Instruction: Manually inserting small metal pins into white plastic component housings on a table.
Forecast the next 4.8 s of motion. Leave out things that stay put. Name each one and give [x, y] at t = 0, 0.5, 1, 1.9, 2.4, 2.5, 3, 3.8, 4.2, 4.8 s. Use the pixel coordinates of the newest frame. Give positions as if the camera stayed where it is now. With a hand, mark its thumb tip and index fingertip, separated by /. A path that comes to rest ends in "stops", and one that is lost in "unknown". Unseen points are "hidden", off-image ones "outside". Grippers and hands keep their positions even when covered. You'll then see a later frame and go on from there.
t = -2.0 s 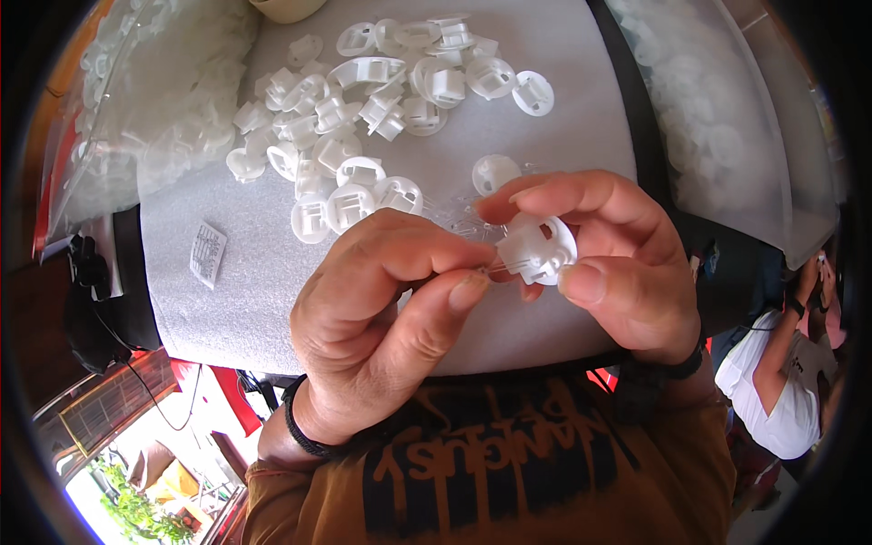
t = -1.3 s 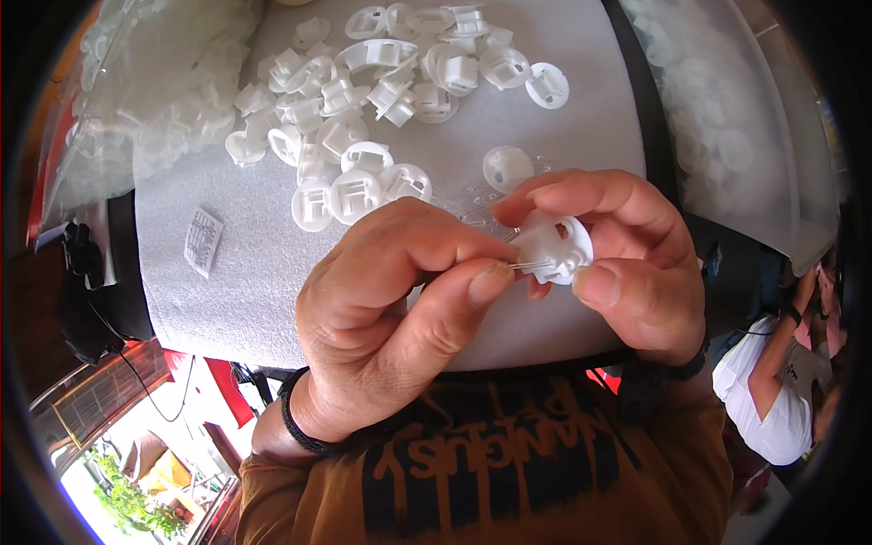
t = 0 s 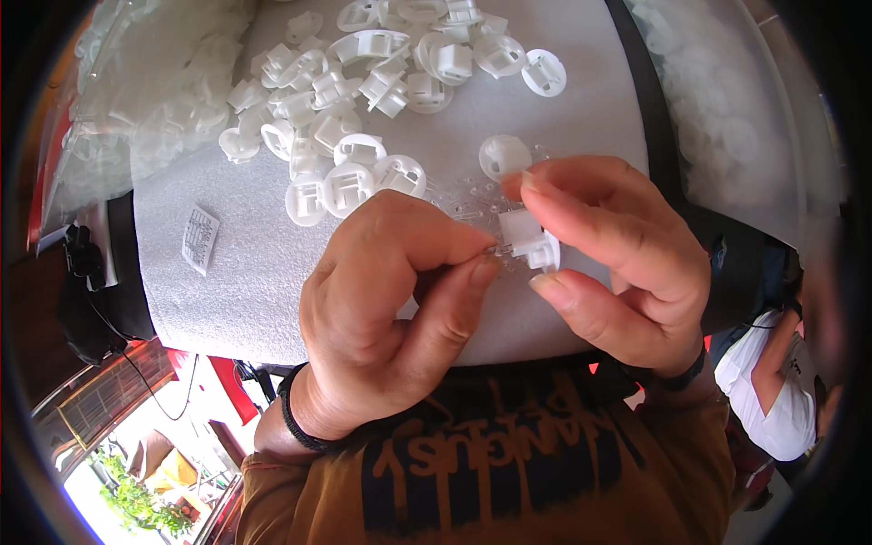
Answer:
white plastic housing: [529, 238] [710, 285] hidden hidden hidden hidden hidden hidden hidden hidden
white plastic housing: [544, 72] [544, 72] [544, 72] [572, 181] [575, 161] [586, 155] [589, 173] [574, 232] [573, 226] [582, 216]
left hand: [482, 270]/[472, 250] [458, 304]/[453, 273] [395, 293]/[394, 277] [445, 280]/[462, 263] [456, 247]/[472, 218] [470, 266]/[488, 241] [490, 277]/[491, 266] [528, 280]/[534, 240] [530, 268]/[543, 237] [527, 251]/[520, 232]
right hand: [557, 285]/[525, 195] [714, 321]/[745, 213] [559, 86]/[555, 23] [611, 164]/[554, 136] [619, 157]/[552, 133] [638, 146]/[553, 134] [636, 133]/[554, 162] [609, 202]/[552, 179] [606, 207]/[549, 186] [621, 228]/[557, 164]

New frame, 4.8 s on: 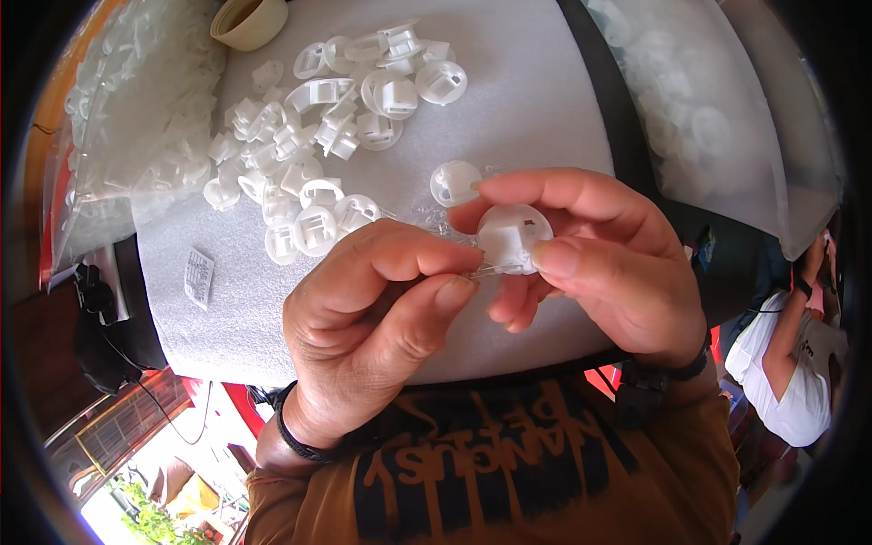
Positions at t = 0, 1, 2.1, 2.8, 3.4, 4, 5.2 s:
white plastic housing: [514, 238] [514, 238] [500, 251] [496, 266] hidden hidden hidden
white plastic housing: [441, 82] [441, 82] [441, 82] [441, 82] [441, 82] [441, 82] [462, 127]
left hand: [452, 281]/[457, 259] [447, 278]/[452, 269] [467, 293]/[462, 277] [461, 293]/[459, 276] [409, 333]/[405, 315] [408, 324]/[404, 287] [399, 303]/[406, 293]
right hand: [557, 246]/[491, 188] [549, 286]/[506, 189] [535, 296]/[498, 217] [515, 316]/[485, 243] unknown

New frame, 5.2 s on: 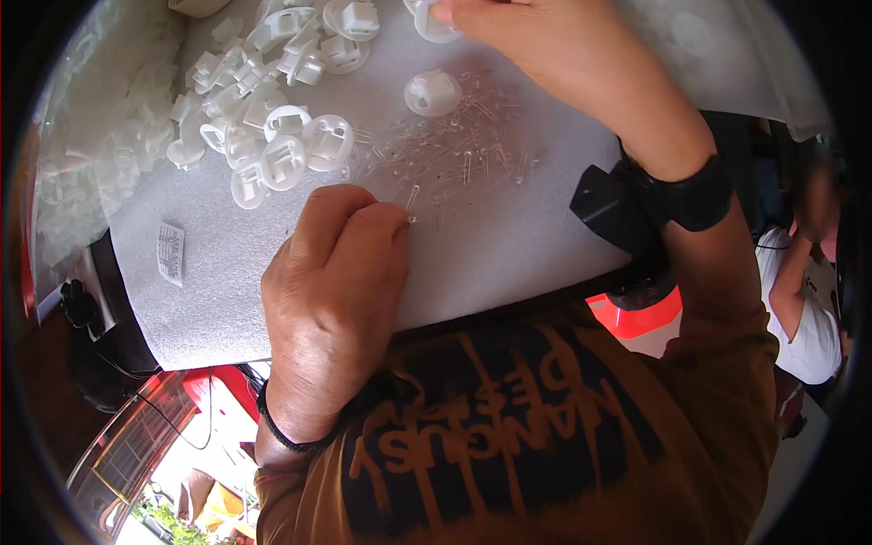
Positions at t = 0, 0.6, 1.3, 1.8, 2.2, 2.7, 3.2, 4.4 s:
white plastic housing: [436, 19] [503, 77] [539, 66] [519, 73] [504, 74] [497, 79] [497, 99] [480, 123]
small two-legged metal pin: hidden hidden hidden hidden [438, 168] [455, 173] [460, 170] [469, 174]
left hand: [387, 236]/[393, 219] [410, 256]/[414, 235] [383, 231]/[425, 189] [404, 230]/[385, 184] [419, 220]/[383, 158] [437, 213]/[410, 165] [446, 209]/[418, 165] [450, 208]/[418, 190]
right hand: [459, 5]/outside [545, 80]/[473, 53] [576, 113]/[474, 35] [575, 111]/[473, 59] [572, 114]/[470, 63] [563, 127]/[464, 73] [567, 147]/[459, 90] [570, 199]/[582, 145]

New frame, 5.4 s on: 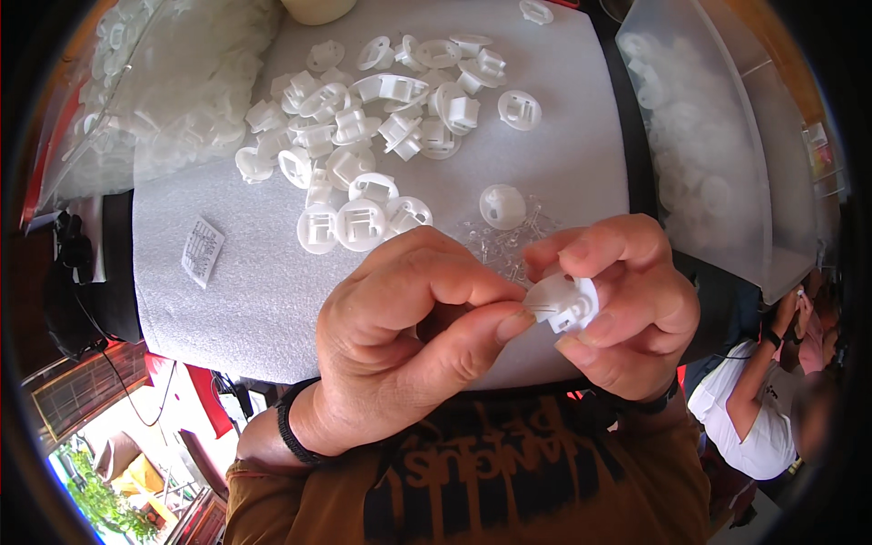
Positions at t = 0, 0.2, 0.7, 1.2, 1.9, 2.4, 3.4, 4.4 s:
white plastic housing: [563, 301] [563, 302] [563, 292] [562, 294] [563, 290] [550, 286] [534, 302] hidden
small two-legged metal pin: [539, 307] [540, 307] [531, 304] [532, 308] [533, 313] [535, 306] [513, 316] hidden
right hand: [564, 346]/[594, 340] [564, 343]/[592, 341] [534, 325]/[563, 338] [563, 348]/[576, 328] [571, 337]/[588, 297] [574, 334]/[574, 270] [557, 346]/[552, 306] [745, 265]/[781, 186]

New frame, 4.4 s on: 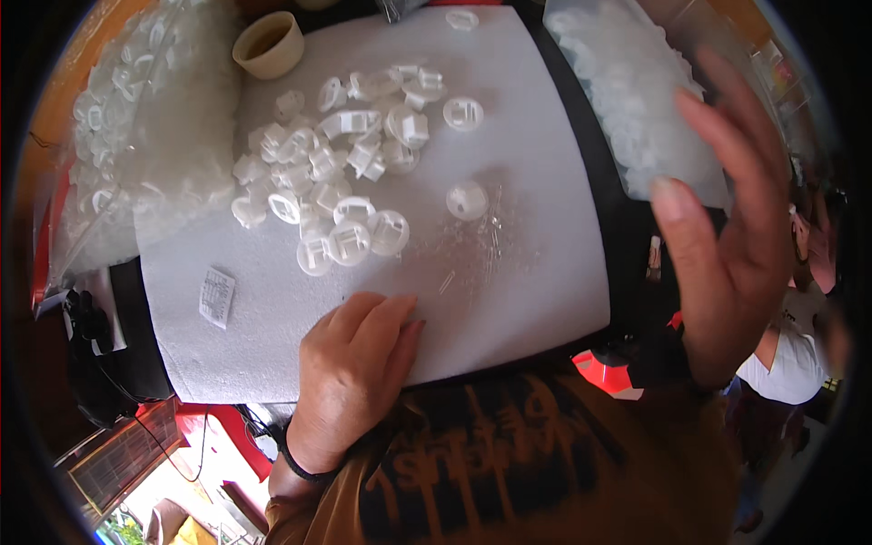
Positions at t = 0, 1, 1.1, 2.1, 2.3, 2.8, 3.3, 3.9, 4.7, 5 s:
white plastic housing: [462, 19] hidden hidden [553, 163] [547, 170] [553, 182] [536, 193] [528, 197] [522, 197] [515, 197]
small two-legged metal pin: hidden hidden hidden hidden hidden hidden [483, 235] [505, 216] [504, 222] [501, 227]
left hand: [408, 333]/[407, 300] [391, 290]/[389, 254] [379, 287]/[376, 248] [364, 191]/[365, 172] [381, 214]/[392, 192] [393, 228]/[412, 201] [455, 248]/[454, 221] [464, 237]/[472, 209] [484, 243]/[471, 223] [483, 251]/[471, 222]
right hand: [688, 184]/[701, 103] [470, 34]/[467, 32] [460, 33]/[457, 31] [580, 131]/[511, 126] [574, 131]/[505, 134] [579, 162]/[508, 148] [570, 185]/[513, 150] [572, 197]/[503, 158] [570, 203]/[514, 166] [566, 203]/[511, 169]

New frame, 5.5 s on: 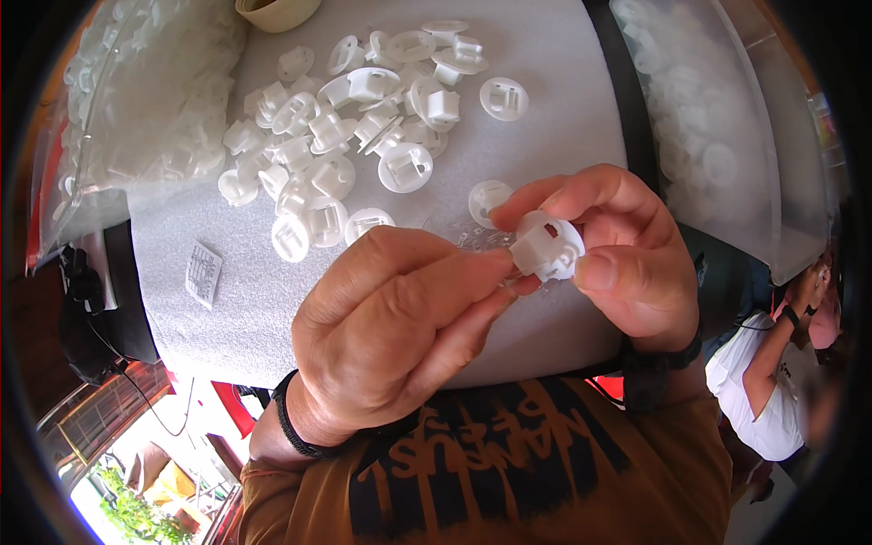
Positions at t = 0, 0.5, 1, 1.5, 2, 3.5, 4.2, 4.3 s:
left hand: [490, 294]/[487, 261] [480, 295]/[488, 266] [479, 294]/[487, 279] [494, 300]/[495, 287] [490, 301]/[500, 288] [483, 299]/[478, 265] [477, 296]/[471, 276] [478, 295]/[472, 275]
right hand: [602, 265]/[550, 197] [601, 267]/[549, 194] [599, 270]/[552, 199] [598, 276]/[555, 206] [592, 282]/[557, 207] [571, 294]/[544, 216] [575, 294]/[568, 213] [578, 293]/[571, 209]

